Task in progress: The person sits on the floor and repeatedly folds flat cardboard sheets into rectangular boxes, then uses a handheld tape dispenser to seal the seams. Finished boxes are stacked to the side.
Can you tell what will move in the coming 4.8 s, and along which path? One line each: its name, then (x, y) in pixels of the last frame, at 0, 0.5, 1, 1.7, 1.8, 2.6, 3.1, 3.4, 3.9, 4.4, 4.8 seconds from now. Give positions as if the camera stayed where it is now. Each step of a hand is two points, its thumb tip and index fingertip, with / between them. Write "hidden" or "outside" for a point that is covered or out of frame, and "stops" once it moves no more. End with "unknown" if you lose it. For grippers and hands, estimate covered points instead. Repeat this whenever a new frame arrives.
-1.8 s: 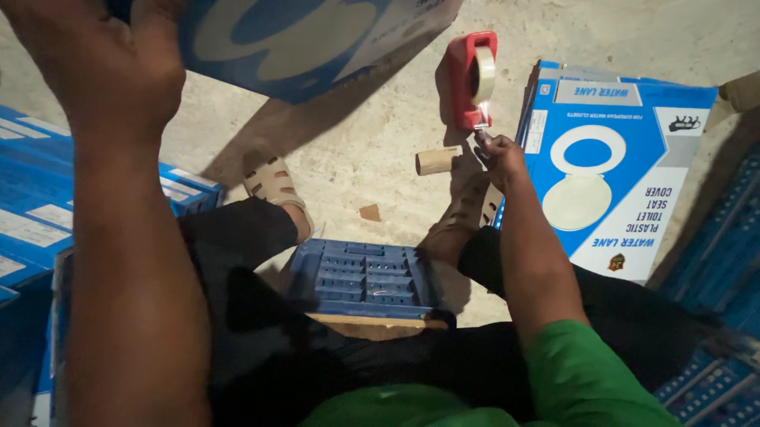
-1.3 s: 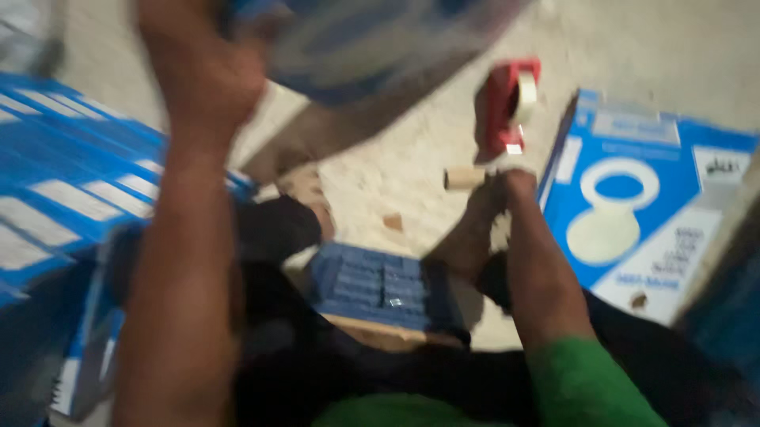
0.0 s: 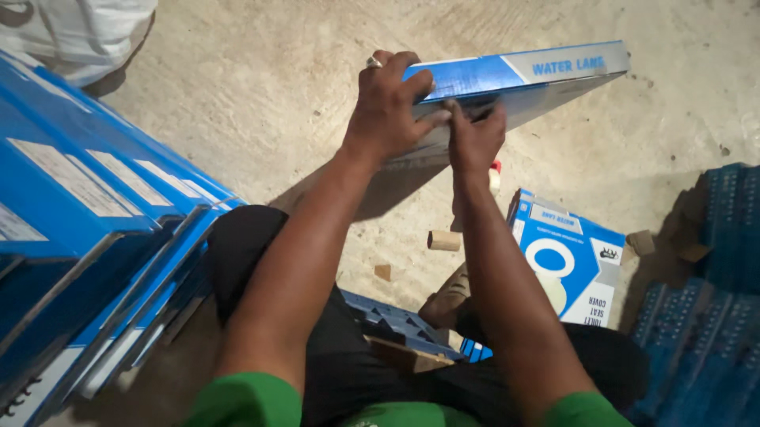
blue and white toilet seat box: (487, 101) (475, 111) (475, 113) (471, 127) (480, 126) hidden hidden hidden (156, 200) hidden hidden
blue and white toilet seat box: (568, 267) (568, 267) (568, 267) (568, 267) (568, 267) (568, 267) (568, 267) (568, 267) (568, 267) (565, 301) (575, 310)
left hand: (442, 117)/(428, 86) (436, 118)/(430, 89) (426, 112)/(429, 57) (448, 116)/(456, 59) (490, 119)/(484, 69) unknown
right hand: (446, 91)/(481, 82) (463, 90)/(496, 49) (496, 63)/(502, 36) (495, 259)/(500, 242) (494, 260)/(498, 242) (482, 217)/(480, 198) (479, 214)/(476, 193) (492, 216)/(489, 196) (640, 288)/(645, 281) (502, 356)/(502, 388) (523, 367)/(521, 370)

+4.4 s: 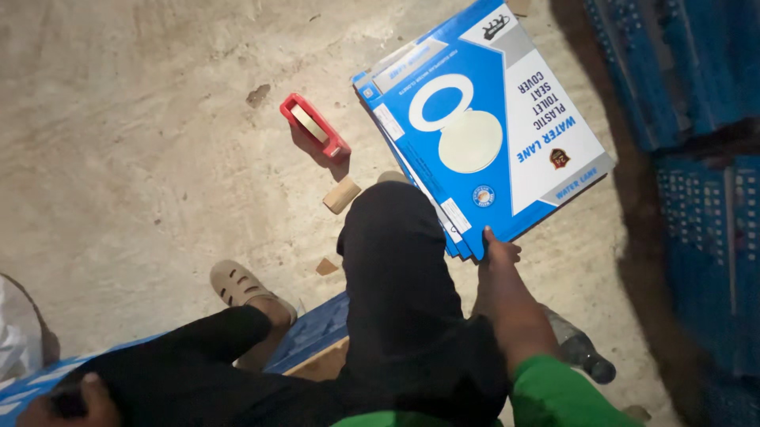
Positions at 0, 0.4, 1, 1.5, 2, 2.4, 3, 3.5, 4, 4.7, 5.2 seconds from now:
blue and white toilet seat box: (487, 125) (498, 129) outside (229, 96) (273, 153) (295, 155) (274, 147) (240, 153) (240, 160) (210, 217) (200, 248)
red tape dispenser: (315, 127) (315, 127) (315, 127) (315, 127) (315, 127) (315, 127) (315, 127) (315, 127) (315, 127) (316, 138) (359, 133)
left hand: (92, 379)/(80, 381) (99, 381)/(75, 394) (178, 199)/(164, 172) outside (23, 271)/(17, 274) (53, 258)/(22, 270) (22, 275)/(15, 277) (18, 280)/(9, 283) (7, 297)/(1, 305) outside outside
right hand: (485, 224)/(515, 245) (504, 219)/(512, 219) (581, 130)/(592, 98) (422, 68)/outside (261, 99)/(268, 88) (296, 138)/(306, 122) (273, 133)/(284, 118) (186, 107)/(200, 100) (240, 100)/(250, 65) (312, 166)/(342, 144) (356, 162)/(380, 151)

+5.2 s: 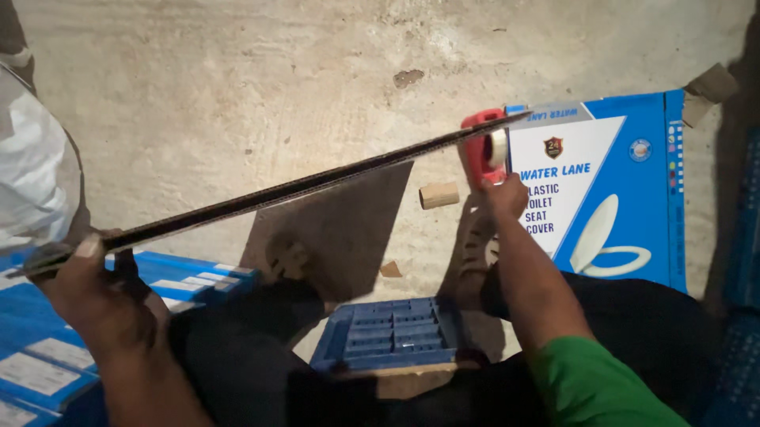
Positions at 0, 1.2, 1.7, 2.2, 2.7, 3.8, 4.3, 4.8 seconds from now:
blue and white toilet seat box: (297, 190) (376, 181) (373, 161) (367, 169) (373, 169) (381, 150) (380, 155) (384, 165)
red tape dispenser: (486, 148) (490, 173) stops
left hand: (97, 252)/(61, 234) (262, 150)/(220, 150) (272, 126)/(223, 129) (291, 165)/(198, 126) (264, 173)/(230, 127) (239, 159)/(174, 125) (243, 150)/(213, 114) (241, 156)/(211, 120)
right hand: (478, 176)/(504, 177) (464, 125)/(478, 90) (418, 109)/(427, 90) (330, 135)/(325, 116) (322, 168)/(294, 134) (528, 95)/(584, 53) (536, 93)/(573, 76) (561, 80)/(564, 79)

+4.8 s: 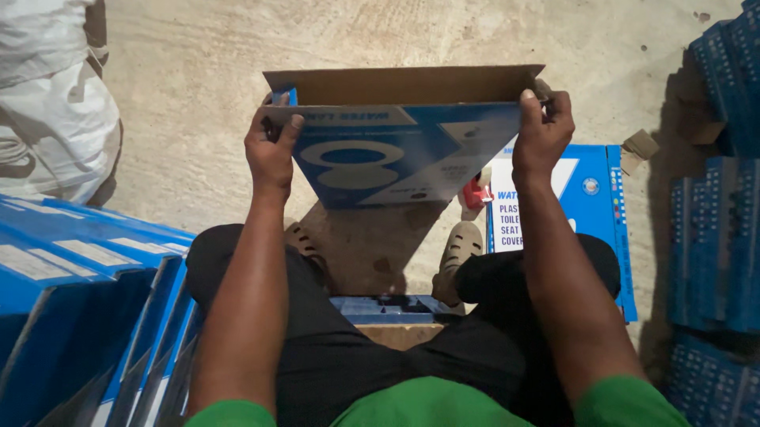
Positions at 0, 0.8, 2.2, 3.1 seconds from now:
blue and white toilet seat box: (401, 142) (400, 148) (398, 170) (421, 159)
left hand: (299, 118)/(278, 94) (299, 114)/(283, 101) (348, 153)/(348, 112) (417, 172)/(420, 102)
right hand: (528, 94)/(530, 97) (520, 113)/(512, 118) (432, 176)/(421, 115) (482, 134)/(547, 86)

